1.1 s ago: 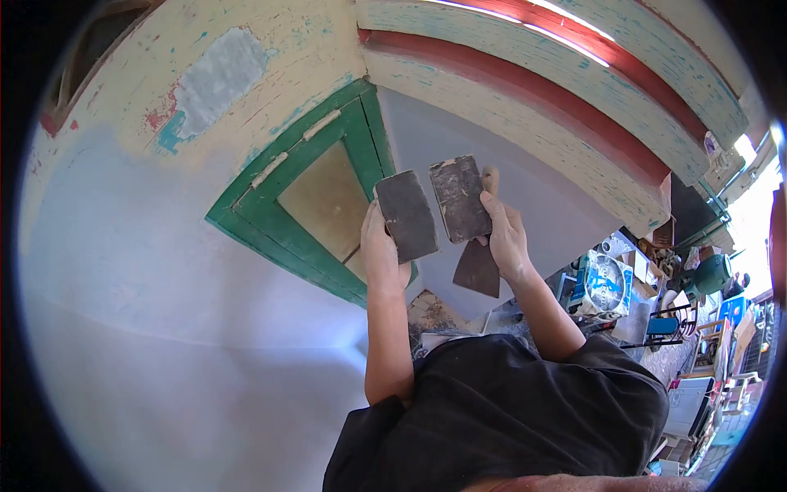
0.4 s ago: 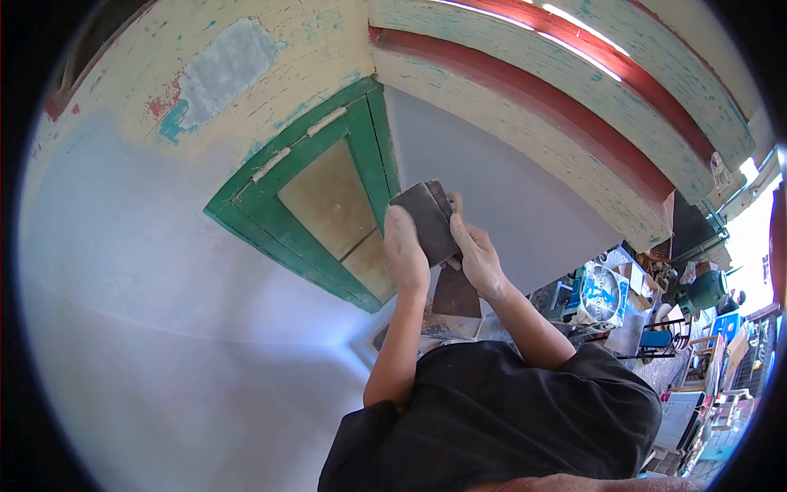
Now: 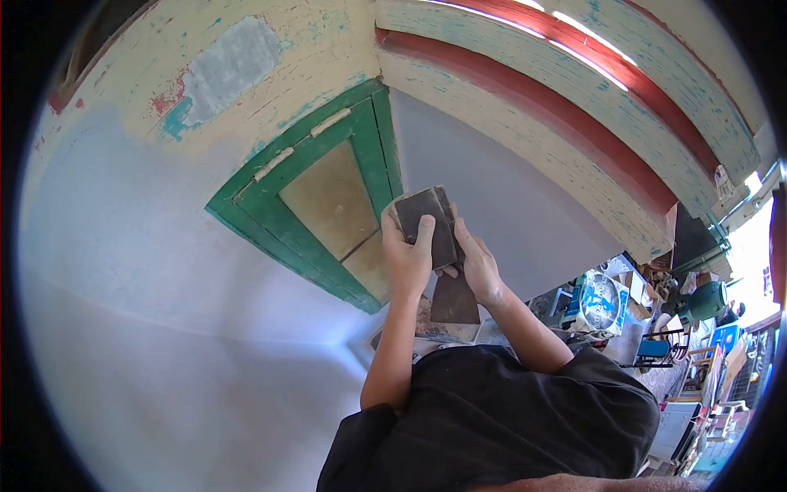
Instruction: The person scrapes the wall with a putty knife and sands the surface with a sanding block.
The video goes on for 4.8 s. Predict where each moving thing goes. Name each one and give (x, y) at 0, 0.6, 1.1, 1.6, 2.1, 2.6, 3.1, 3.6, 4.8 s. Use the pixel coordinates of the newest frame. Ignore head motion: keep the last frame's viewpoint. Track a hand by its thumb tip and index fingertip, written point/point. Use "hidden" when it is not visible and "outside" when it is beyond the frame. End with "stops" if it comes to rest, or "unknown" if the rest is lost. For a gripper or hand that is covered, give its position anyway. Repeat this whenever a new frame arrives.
dark sanding block: (424, 226) (414, 239) (412, 217) (408, 82) (402, 68) (392, 62) (425, 81) (467, 107) (456, 75)
wooden-handled putty knife: (454, 285) (449, 296) (460, 273) (627, 253) (607, 215) (600, 206) stops
left hand: (425, 213)/(410, 200) (415, 228)/(393, 220) (402, 199)/(405, 196) (415, 72)/(404, 70) (418, 68)/(411, 63) (410, 66)/(406, 65) (441, 82)/(431, 77) (480, 109)/(478, 117) (474, 78)/(465, 67)
right hand: (461, 219)/(432, 240) (431, 243)/(416, 259) (449, 224)/(437, 216) (626, 250)/(626, 229) (618, 192)/(631, 194) (616, 191)/(633, 191) (611, 187)/(629, 190) (618, 192)/(628, 197) (617, 192)/(626, 191)

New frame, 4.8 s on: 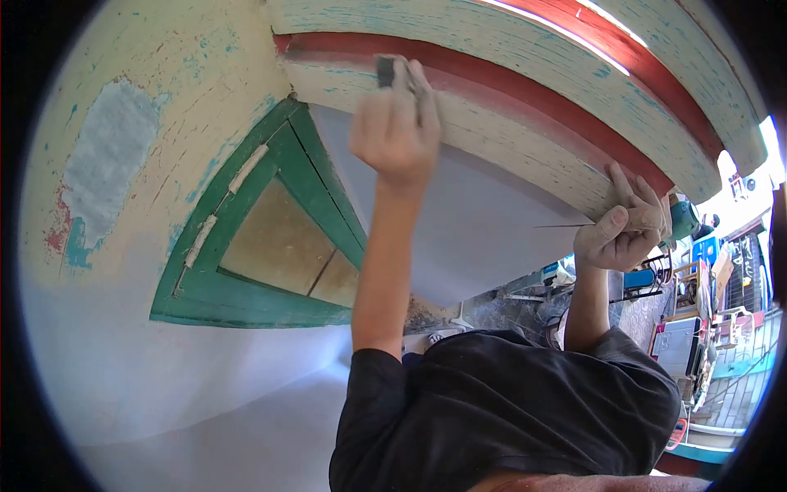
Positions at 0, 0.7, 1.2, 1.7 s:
dark sanding block: (390, 76) (454, 135) (456, 135) (431, 113)
left hand: (414, 74)/(401, 63) (478, 142)/(480, 121) (477, 136)/(474, 115) (469, 122)/(457, 99)

